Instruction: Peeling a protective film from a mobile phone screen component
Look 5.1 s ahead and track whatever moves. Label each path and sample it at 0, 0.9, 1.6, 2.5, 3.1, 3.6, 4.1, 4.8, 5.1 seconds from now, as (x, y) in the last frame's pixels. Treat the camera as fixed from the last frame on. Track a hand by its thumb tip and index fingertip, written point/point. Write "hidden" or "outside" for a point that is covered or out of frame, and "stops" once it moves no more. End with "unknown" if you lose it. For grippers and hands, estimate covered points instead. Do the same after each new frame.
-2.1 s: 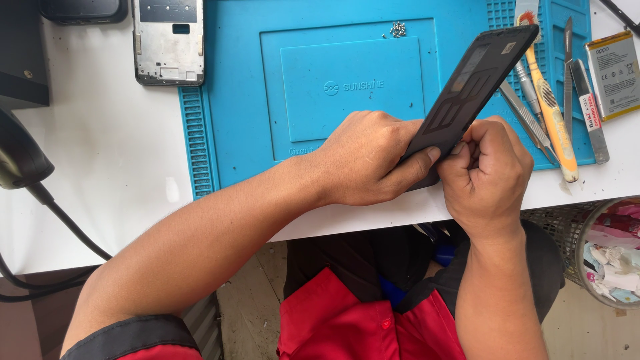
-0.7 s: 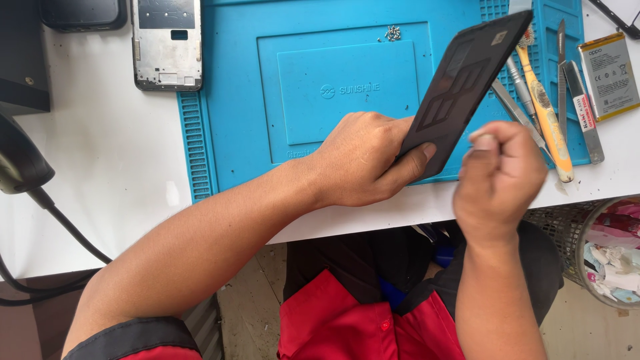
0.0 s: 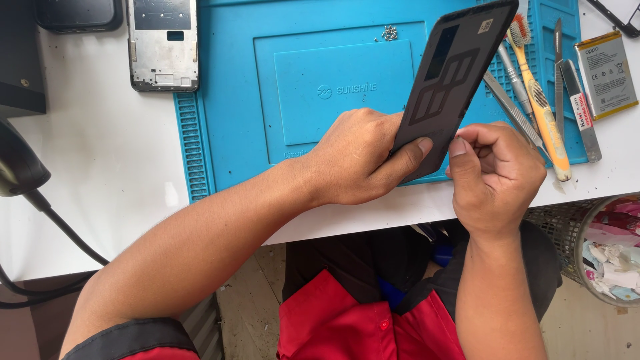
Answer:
black phone back panel: (452, 88) (448, 93) (434, 88) (447, 99) (441, 98) (440, 93) (446, 99) stops
left hand: (422, 145)/(409, 153) (434, 138)/(405, 160) (420, 141)/(392, 149) (420, 151)/(402, 156) (423, 156)/(409, 152) (423, 146)/(401, 154) (431, 144)/(405, 161) stops
right hand: (458, 137)/(457, 141) (480, 175)/(476, 195) (428, 266)/(405, 271) (473, 135)/(467, 118) (459, 106)/(468, 128) (466, 110)/(462, 117) (467, 111)/(461, 120) (469, 113)/(461, 119) (466, 109)/(464, 124)

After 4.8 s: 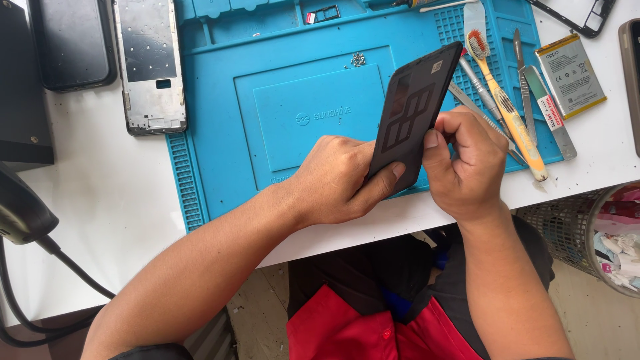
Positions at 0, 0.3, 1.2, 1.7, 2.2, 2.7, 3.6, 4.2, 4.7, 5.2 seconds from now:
black phone back panel: (412, 119) (414, 117) (416, 119) (410, 117) (405, 116) (417, 128) (418, 127) (414, 130) (433, 138) (426, 139)
left hand: (398, 162)/(376, 178) (399, 163)/(377, 178) (399, 163)/(380, 178) (398, 160)/(374, 179) (394, 158)/(370, 181) (401, 172)/(373, 184) (401, 171)/(373, 183) (401, 171)/(370, 184) (406, 180)/(382, 189) (398, 181)/(390, 182)
right hand: (434, 127)/(429, 132) (432, 123)/(433, 136) (440, 127)/(438, 135) (450, 135)/(438, 134) (447, 129)/(436, 130) (436, 134)/(433, 135) (449, 135)/(433, 147) (439, 137)/(434, 135) (451, 138)/(450, 147) (456, 144)/(446, 146)

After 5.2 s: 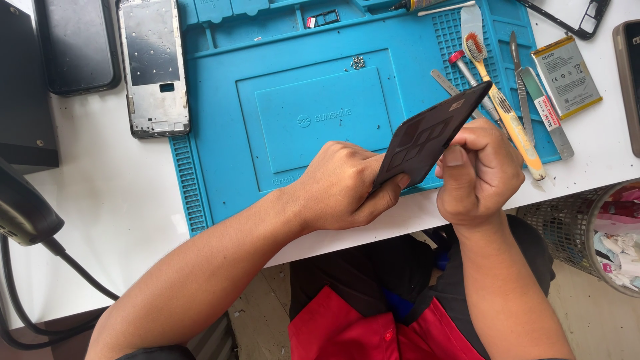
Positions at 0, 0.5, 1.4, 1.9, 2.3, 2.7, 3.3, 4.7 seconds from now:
left hand: (398, 181)/(390, 182) (400, 182)/(397, 180) (399, 179)/(393, 178) (402, 176)/(377, 185) (402, 177)/(379, 186) (405, 177)/(381, 186) (404, 176)/(382, 184) (399, 176)/(388, 176)
right hand: (454, 145)/(445, 147) (449, 141)/(454, 155) (449, 137)/(444, 145) (445, 129)/(439, 148) (452, 153)/(444, 159) (450, 144)/(444, 155) (454, 135)/(444, 142) (475, 127)/(463, 127)

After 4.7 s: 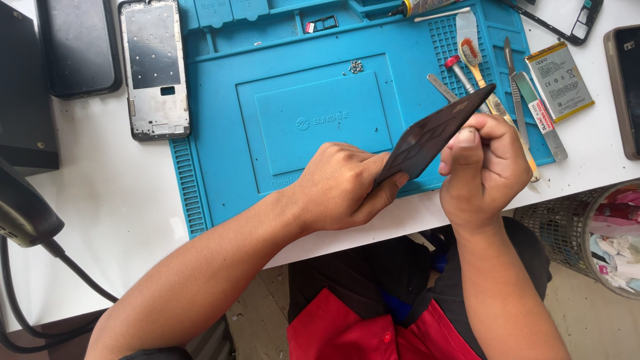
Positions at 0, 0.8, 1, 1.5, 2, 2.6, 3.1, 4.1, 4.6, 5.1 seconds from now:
black phone back panel: (427, 141) (430, 145) (439, 145) (458, 140) (433, 142) (427, 131) (424, 146) (421, 143) (425, 138) (423, 151)
left hand: (397, 177)/(387, 178) (399, 185)/(387, 185) (408, 182)/(385, 191) (408, 192)/(405, 183) (407, 203)/(391, 199) (393, 183)/(370, 194) (401, 200)/(375, 201) (399, 196)/(374, 195) (399, 193)/(374, 194) (404, 203)/(378, 200)
right hand: (471, 129)/(459, 130) (451, 150)/(451, 143) (455, 145)/(451, 145) (477, 135)/(466, 146) (462, 134)/(447, 140) (451, 140)/(448, 138) (446, 139)/(442, 148) (443, 134)/(439, 142) (451, 135)/(442, 143) (447, 141)/(444, 154)

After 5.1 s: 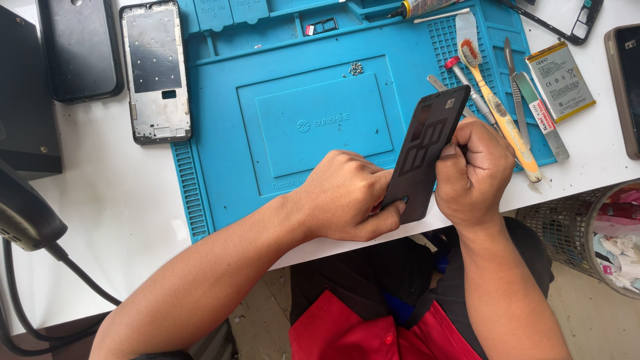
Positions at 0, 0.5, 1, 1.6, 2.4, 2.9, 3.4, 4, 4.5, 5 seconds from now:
black phone back panel: (424, 152) (425, 154) (438, 145) (438, 143) (426, 147) stops
left hand: (406, 205)/(379, 202) (404, 207)/(378, 204) (398, 195)/(386, 189) (396, 194)/(386, 190) (405, 202)/(380, 201) (405, 205)/(379, 202) (402, 200)/(379, 200) (398, 201)/(388, 192) (399, 203)/(382, 196) (401, 203)/(381, 196)
right hand: (448, 142)/(446, 156) (453, 145)/(445, 156) (467, 146)/(460, 150) (466, 139)/(461, 144) (451, 138)/(450, 144) (452, 139)/(447, 145) (459, 141)/(450, 148) (459, 143)/(455, 147) (453, 141)/(451, 148) (457, 140)/(448, 143)

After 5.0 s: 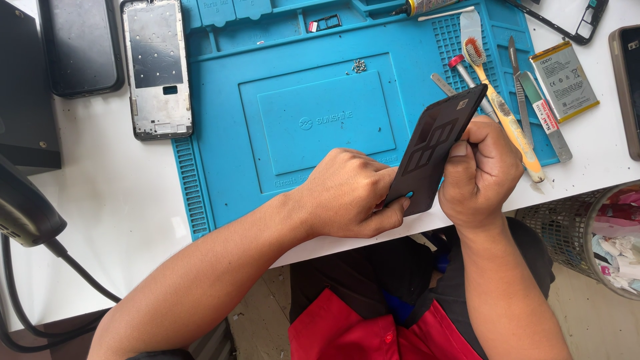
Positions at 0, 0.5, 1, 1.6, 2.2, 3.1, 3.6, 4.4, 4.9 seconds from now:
black phone back panel: (432, 148) (427, 143) (430, 132) (423, 131) (425, 126) (425, 131) (424, 129) (426, 132) (424, 135)
left hand: (403, 202)/(384, 195) (405, 199)/(380, 198) (402, 185)/(382, 188) (401, 186)/(380, 192) (398, 181)/(376, 190) (395, 187)/(386, 187) (391, 184)/(379, 186) stops
right hand: (461, 139)/(452, 142) (454, 129)/(443, 138) (461, 123)/(443, 120) (455, 125)/(441, 120) (453, 128)/(437, 132) (451, 130)/(454, 128) (443, 128)/(444, 135) (446, 132)/(444, 142) (444, 137)/(445, 151)

